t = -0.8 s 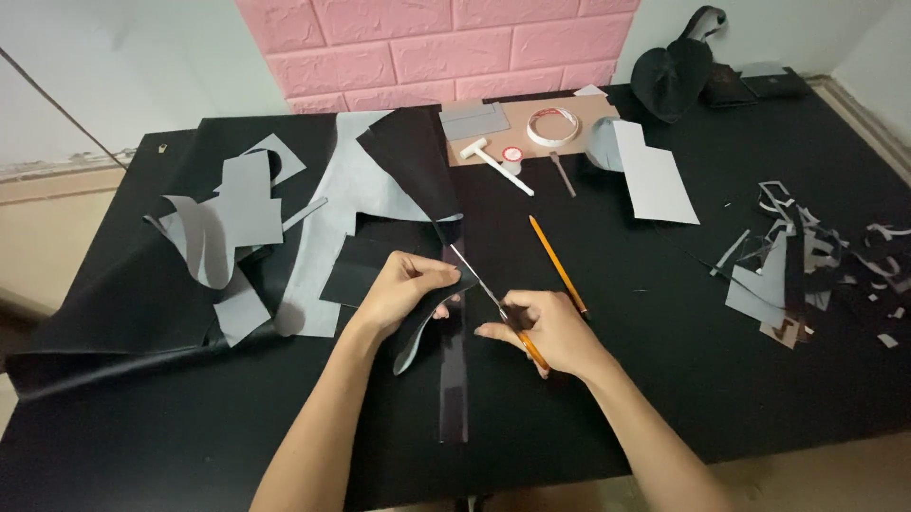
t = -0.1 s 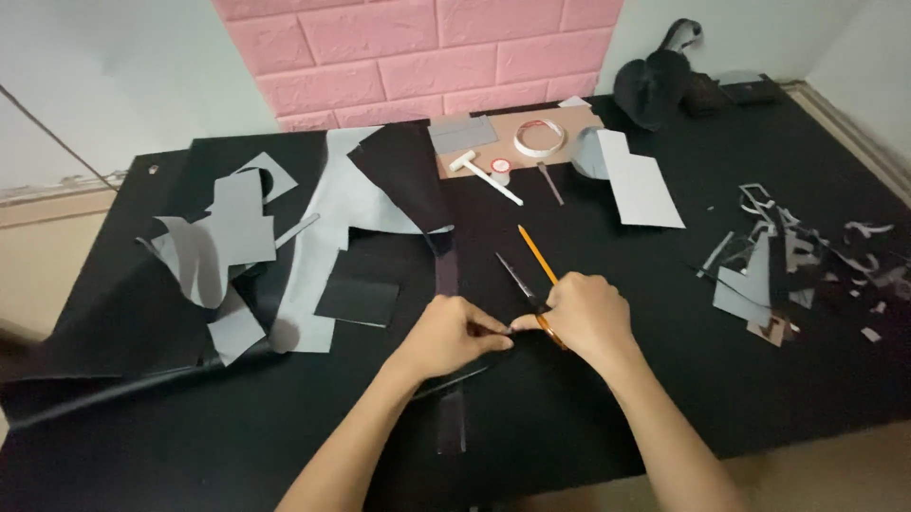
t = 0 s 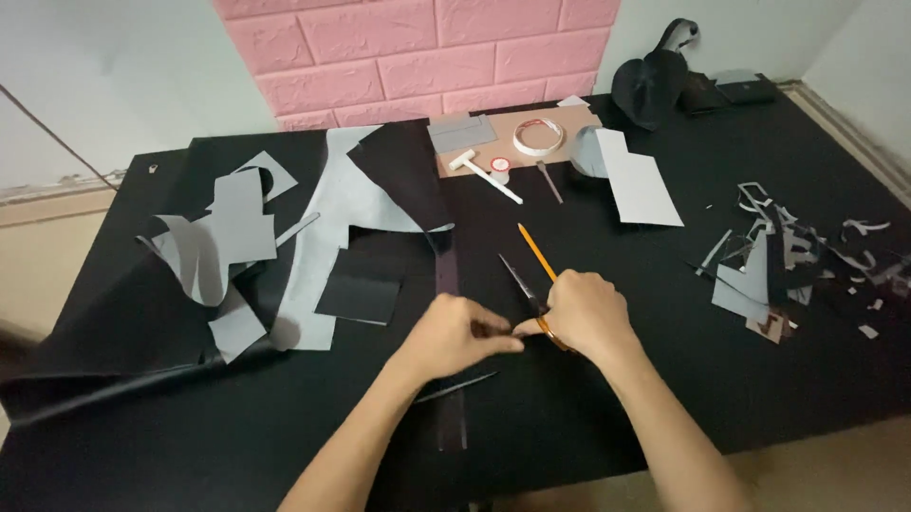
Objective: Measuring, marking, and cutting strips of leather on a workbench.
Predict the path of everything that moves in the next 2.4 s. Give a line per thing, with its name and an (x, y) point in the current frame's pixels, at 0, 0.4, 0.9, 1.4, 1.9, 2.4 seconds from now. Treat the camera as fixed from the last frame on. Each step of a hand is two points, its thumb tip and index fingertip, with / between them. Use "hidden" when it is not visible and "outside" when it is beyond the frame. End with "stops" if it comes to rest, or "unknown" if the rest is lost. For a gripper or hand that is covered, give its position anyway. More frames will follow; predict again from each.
orange-handled scissors: (534, 302) (527, 319) (515, 309) stops
thin black leather offcut: (433, 245) (433, 245) (430, 244) (508, 295) hidden hidden
left hand: (517, 339)/(512, 325) (454, 299)/(452, 290) (466, 277)/(460, 276) (510, 299)/(508, 294) (465, 278)/(433, 258) (390, 264)/(386, 269)
right hand: (553, 319)/(549, 315) (541, 344)/(545, 322) (517, 305)/(523, 302) (513, 291)/(511, 277) (569, 282)/(572, 269) (739, 232)/(759, 220)

